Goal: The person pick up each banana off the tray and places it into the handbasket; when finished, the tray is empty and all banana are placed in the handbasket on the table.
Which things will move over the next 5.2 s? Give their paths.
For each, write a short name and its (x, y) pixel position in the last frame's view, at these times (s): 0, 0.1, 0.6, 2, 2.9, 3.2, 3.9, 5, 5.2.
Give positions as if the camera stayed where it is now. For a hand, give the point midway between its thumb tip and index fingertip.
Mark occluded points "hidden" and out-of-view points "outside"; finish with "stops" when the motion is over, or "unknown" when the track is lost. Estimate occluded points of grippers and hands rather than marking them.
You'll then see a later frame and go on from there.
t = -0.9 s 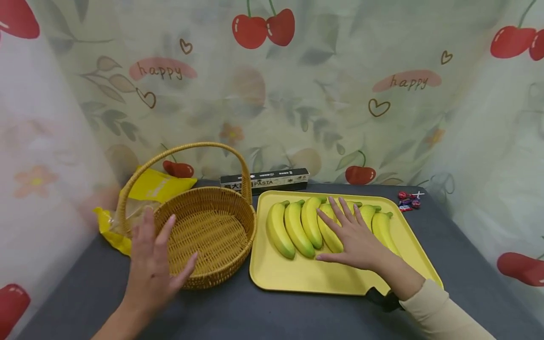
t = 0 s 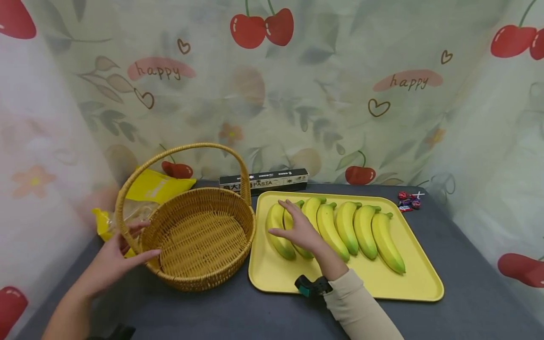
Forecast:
yellow banana: (275, 230) (275, 230) (273, 229) (267, 217) (260, 233) (242, 237) (200, 230) (167, 256) (167, 256)
left hand: (158, 230) (159, 235) (159, 244) (160, 247) stops
right hand: (274, 213) (272, 211) (271, 213) (268, 217) (264, 237) (248, 241) (204, 231) (176, 248) (176, 247)

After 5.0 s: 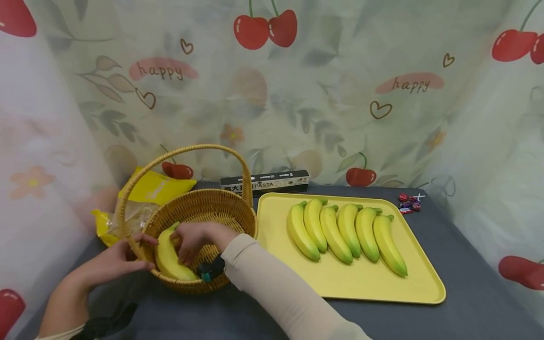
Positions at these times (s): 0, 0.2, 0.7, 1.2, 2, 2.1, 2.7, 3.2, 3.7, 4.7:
yellow banana: (298, 232) (298, 232) (298, 232) (298, 232) (298, 232) (298, 232) (298, 232) (291, 227) (287, 228) (281, 217)
right hand: (177, 250) (177, 248) (184, 254) (184, 245) (250, 215) (261, 212) (294, 214) (288, 223) (284, 225) (281, 220)

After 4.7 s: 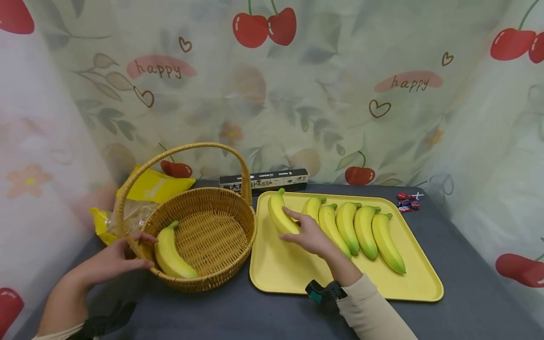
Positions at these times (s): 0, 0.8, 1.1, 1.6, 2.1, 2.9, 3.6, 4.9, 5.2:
yellow banana: (280, 216) (244, 233) (222, 229) (198, 230) (191, 236) (187, 247) stops
right hand: (280, 219) (250, 235) (227, 232) (201, 230) (192, 233) (193, 239) (201, 229) (307, 200) (304, 206)

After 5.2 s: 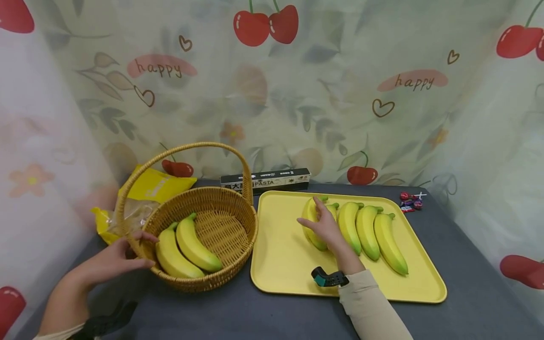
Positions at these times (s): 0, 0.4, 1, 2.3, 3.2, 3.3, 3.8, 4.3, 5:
yellow banana: (311, 220) (303, 219) (298, 218) (292, 222) (249, 235) (241, 234) (216, 225) (211, 232) (206, 240)
right hand: (306, 206) (296, 217) (295, 218) (296, 225) (257, 237) (251, 234) (221, 222) (213, 230) (219, 234)

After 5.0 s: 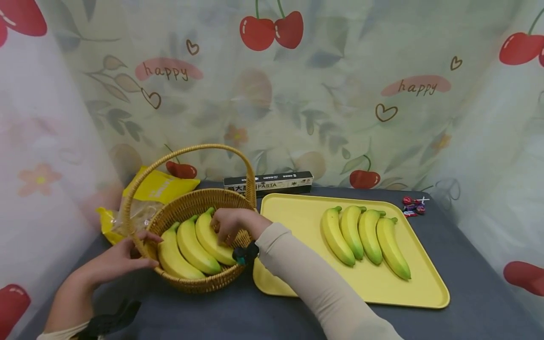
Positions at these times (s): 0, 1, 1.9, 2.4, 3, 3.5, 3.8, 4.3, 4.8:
yellow banana: (333, 236) (333, 236) (333, 236) (330, 238) (321, 231) (319, 229) (316, 227) (311, 226) (305, 223)
right hand: (222, 235) (238, 228) (316, 210) (319, 218) (317, 224) (315, 225) (315, 224) (311, 224) (304, 222)

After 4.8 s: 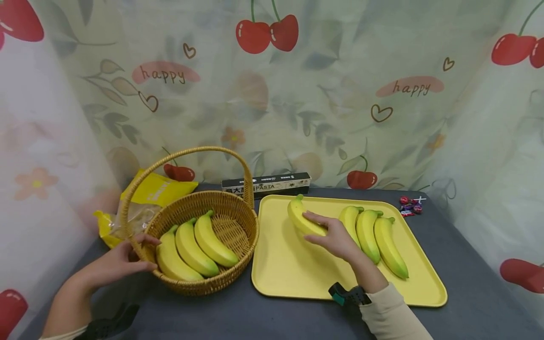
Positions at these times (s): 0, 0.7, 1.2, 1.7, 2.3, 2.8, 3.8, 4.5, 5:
yellow banana: (302, 222) (275, 231) (229, 232) (188, 237) (169, 247) (165, 259) stops
right hand: (302, 222) (280, 235) (235, 235) (189, 237) (168, 243) (169, 245) (197, 238) (267, 219) (316, 207)

